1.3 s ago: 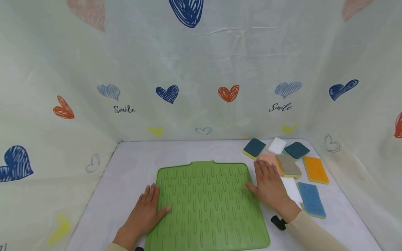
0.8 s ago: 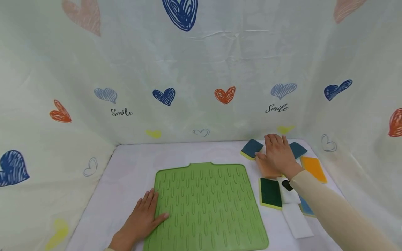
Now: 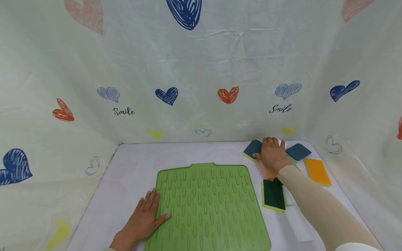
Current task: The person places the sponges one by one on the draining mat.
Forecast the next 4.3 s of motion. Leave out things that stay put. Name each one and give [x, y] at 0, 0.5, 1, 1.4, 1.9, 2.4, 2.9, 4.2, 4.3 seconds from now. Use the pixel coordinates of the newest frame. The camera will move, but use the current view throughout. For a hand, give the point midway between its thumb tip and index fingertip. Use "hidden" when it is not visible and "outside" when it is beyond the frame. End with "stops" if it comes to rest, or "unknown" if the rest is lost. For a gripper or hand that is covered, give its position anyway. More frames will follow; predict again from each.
dark teal and yellow sponge: [254, 149] [253, 149] [252, 147] [237, 149] [208, 162] [186, 171] [168, 178] stops
right hand: [259, 148] [257, 151] [255, 150] [239, 150] [210, 163] [187, 172] [168, 179] [199, 159] [212, 156]

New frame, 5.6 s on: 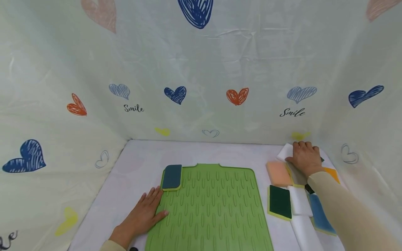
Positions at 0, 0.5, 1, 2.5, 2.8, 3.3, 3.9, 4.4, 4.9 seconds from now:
small white sponge: [286, 152] [287, 151] [286, 152] [250, 152] [240, 155] [212, 163] [193, 174] [190, 177] [189, 177]
right hand: [292, 154] [292, 156] [291, 155] [252, 153] [241, 155] [214, 164] [192, 174] [189, 177] [189, 178]

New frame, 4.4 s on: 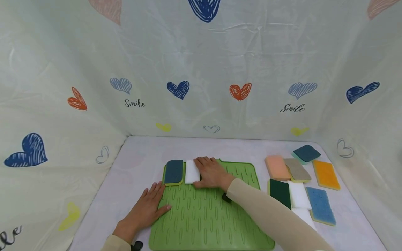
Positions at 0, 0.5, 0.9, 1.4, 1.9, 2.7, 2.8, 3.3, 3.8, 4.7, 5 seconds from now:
dark teal and mint sponge: [307, 154] [307, 154] [307, 154] [307, 154] [307, 154] [307, 154] [307, 154] [311, 152] [309, 151] [305, 148] [302, 145]
right hand: [191, 172] [190, 173] [191, 172] [217, 157] [256, 144] [309, 148] [311, 149] [314, 156] [312, 158] [308, 153] [306, 149]

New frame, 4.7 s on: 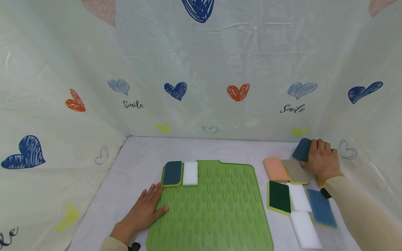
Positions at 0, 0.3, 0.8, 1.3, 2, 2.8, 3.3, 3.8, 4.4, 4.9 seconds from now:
dark teal and mint sponge: [303, 150] [301, 147] [281, 147] [262, 151] [225, 166] [214, 170] [208, 171] stops
right hand: [310, 155] [307, 151] [285, 149] [265, 153] [226, 167] unknown

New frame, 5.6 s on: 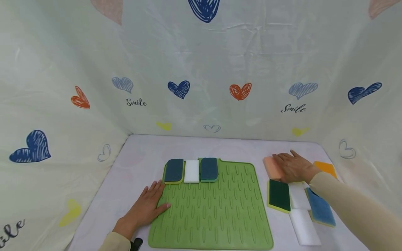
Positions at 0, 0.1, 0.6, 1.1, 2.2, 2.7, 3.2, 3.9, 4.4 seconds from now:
peach sponge: [274, 167] [274, 166] [269, 157] [256, 158] [229, 168] stops
right hand: [275, 169] [275, 167] [268, 158] [257, 157] [229, 169] [229, 170] [231, 165] [271, 153] [298, 163]

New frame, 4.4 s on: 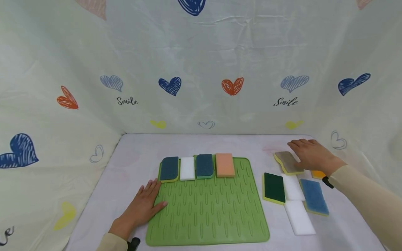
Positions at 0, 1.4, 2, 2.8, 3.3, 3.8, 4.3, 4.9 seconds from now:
gray and yellow sponge: [289, 163] [283, 158] [282, 153] [265, 155] [247, 165] [241, 166] stops
right hand: [291, 156] [283, 161] [283, 156] [264, 157] [247, 166] [240, 167] stops

